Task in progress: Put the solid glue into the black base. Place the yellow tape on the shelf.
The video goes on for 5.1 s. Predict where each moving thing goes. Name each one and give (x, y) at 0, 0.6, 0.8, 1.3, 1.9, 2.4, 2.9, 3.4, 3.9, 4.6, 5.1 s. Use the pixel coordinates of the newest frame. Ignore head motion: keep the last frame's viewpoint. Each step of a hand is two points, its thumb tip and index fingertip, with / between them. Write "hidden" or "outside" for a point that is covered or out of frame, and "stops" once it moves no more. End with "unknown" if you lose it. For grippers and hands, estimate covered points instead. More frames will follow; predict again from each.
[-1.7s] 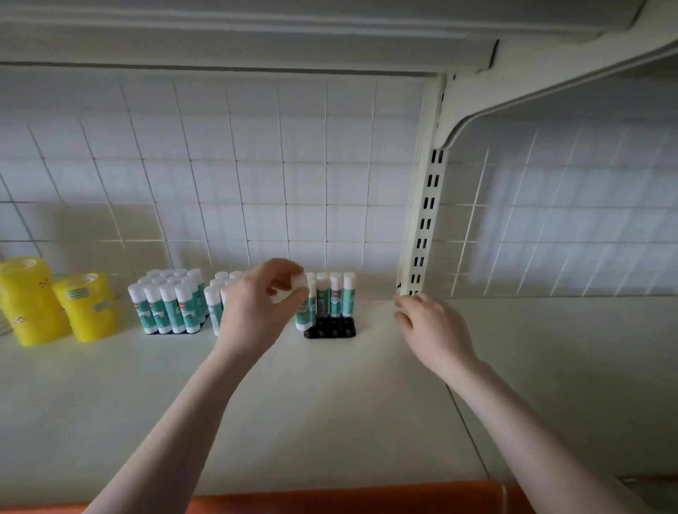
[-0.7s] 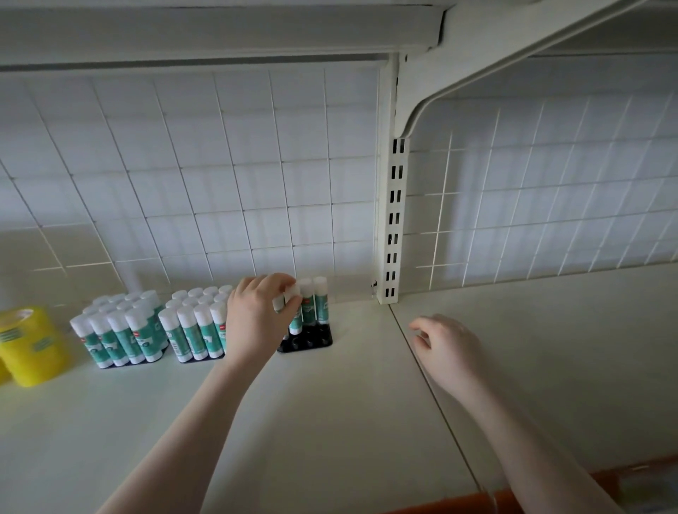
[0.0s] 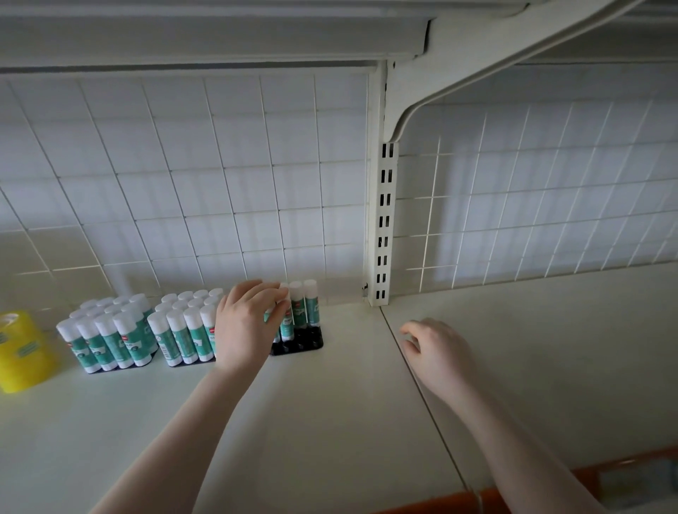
green and white glue stick: hidden outside outside outside outside outside outside outside outside (671, 440) (348, 403)
yellow tape roll: hidden outside outside outside outside outside outside outside outside (668, 396) (421, 363)
left hand: (284, 304)/(283, 301) (328, 303)/(325, 276) (418, 319)/(412, 294) (619, 329)/(607, 307) outside outside outside outside outside (615, 413)/(640, 387) (330, 379)/(334, 358)
right hand: (408, 331)/(401, 322) (542, 349)/(544, 343) (623, 366)/(625, 352) outside outside outside outside outside outside (676, 424)/(625, 368) (407, 372)/(395, 320)

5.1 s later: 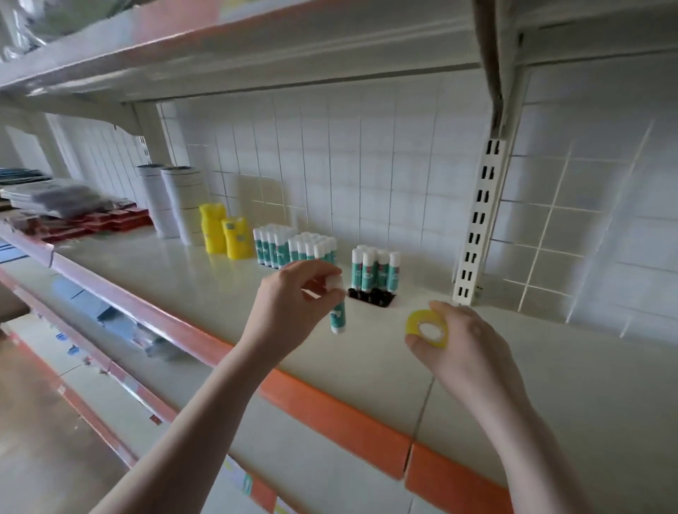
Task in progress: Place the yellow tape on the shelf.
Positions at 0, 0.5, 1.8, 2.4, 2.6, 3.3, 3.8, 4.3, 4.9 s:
green and white glue stick: (336, 304) (356, 258) (376, 275) (378, 268) stops
yellow tape roll: (427, 331) (383, 304) (390, 304) (351, 279) (301, 262) (215, 209) (206, 197) stops
left hand: (337, 291)/(342, 276) (359, 245)/(365, 235) (376, 264)/(382, 257) (302, 241)/(306, 229) (244, 244)/(248, 235) (166, 255)/(169, 246) (172, 267)/(170, 251) stops
right hand: (404, 325)/(424, 290) (370, 298)/(388, 282) (377, 296)/(394, 282) (336, 298)/(354, 277) (290, 283)/(306, 260) (211, 212)/(228, 195) (201, 204)/(216, 189) (202, 208)/(215, 193) (204, 217)/(218, 190)

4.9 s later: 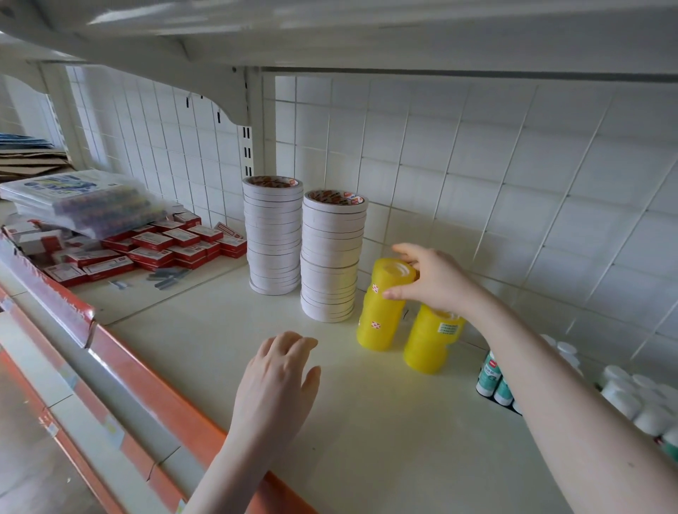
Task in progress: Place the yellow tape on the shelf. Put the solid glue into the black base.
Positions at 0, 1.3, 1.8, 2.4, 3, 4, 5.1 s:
left hand: (315, 380)/(314, 352) (443, 457)/(440, 423) unknown
right hand: (380, 295)/(390, 242) outside unknown

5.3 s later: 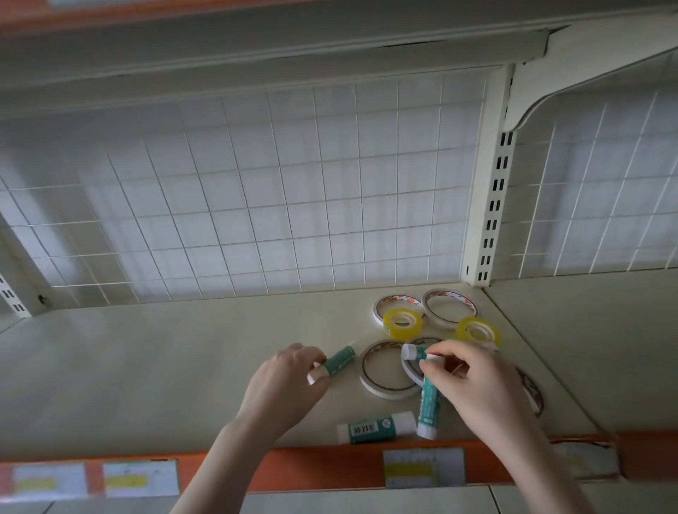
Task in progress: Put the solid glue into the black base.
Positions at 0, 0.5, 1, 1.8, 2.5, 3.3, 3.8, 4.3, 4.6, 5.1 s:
green and white glue stick: (332, 365) (287, 357) (85, 368) outside outside outside outside outside stops
green and white glue stick: (429, 397) (417, 365) (220, 359) outside outside outside stops
left hand: (326, 360)/(331, 351) (283, 348)/(282, 333) (86, 348)/(83, 327) outside outside outside outside outside stops
right hand: (424, 360)/(423, 358) (414, 337)/(411, 330) (232, 333)/(226, 328) outside outside outside outside outside stops

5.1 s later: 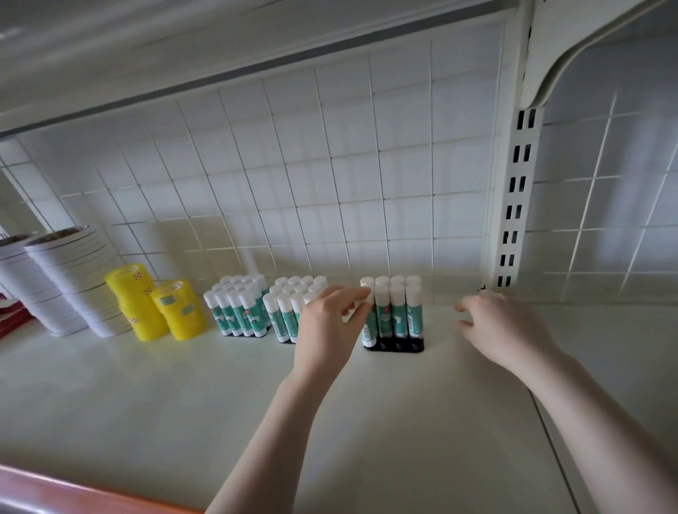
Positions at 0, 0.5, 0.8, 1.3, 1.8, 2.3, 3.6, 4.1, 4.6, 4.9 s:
left hand: (365, 302)/(369, 291) (364, 307)/(364, 294) (367, 305)/(371, 293) (365, 315)/(365, 295) (477, 389)/(460, 357) outside outside unknown
right hand: (464, 312)/(460, 307) (464, 318)/(457, 312) (466, 327)/(457, 320) (528, 316)/(509, 309) outside outside unknown

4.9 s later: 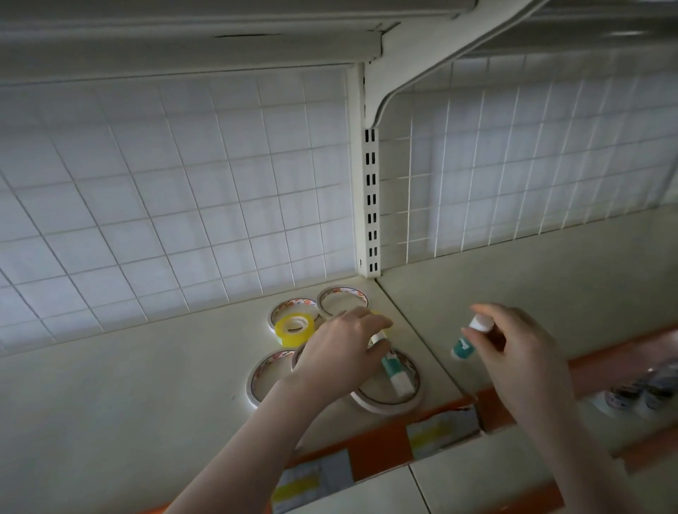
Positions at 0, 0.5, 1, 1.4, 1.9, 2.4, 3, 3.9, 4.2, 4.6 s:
green and white glue stick: (471, 337) (474, 334) (452, 325) (306, 318) outside outside outside outside outside outside
green and white glue stick: (392, 365) (394, 376) (360, 322) (205, 323) outside outside outside outside outside outside
left hand: (388, 336)/(395, 315) (379, 375)/(406, 368) (368, 329)/(378, 294) (217, 328)/(203, 300) outside outside outside outside outside outside
right hand: (467, 336)/(475, 314) (467, 332)/(473, 310) (448, 319)/(453, 298) (326, 306)/(327, 286) outside outside outside outside outside outside

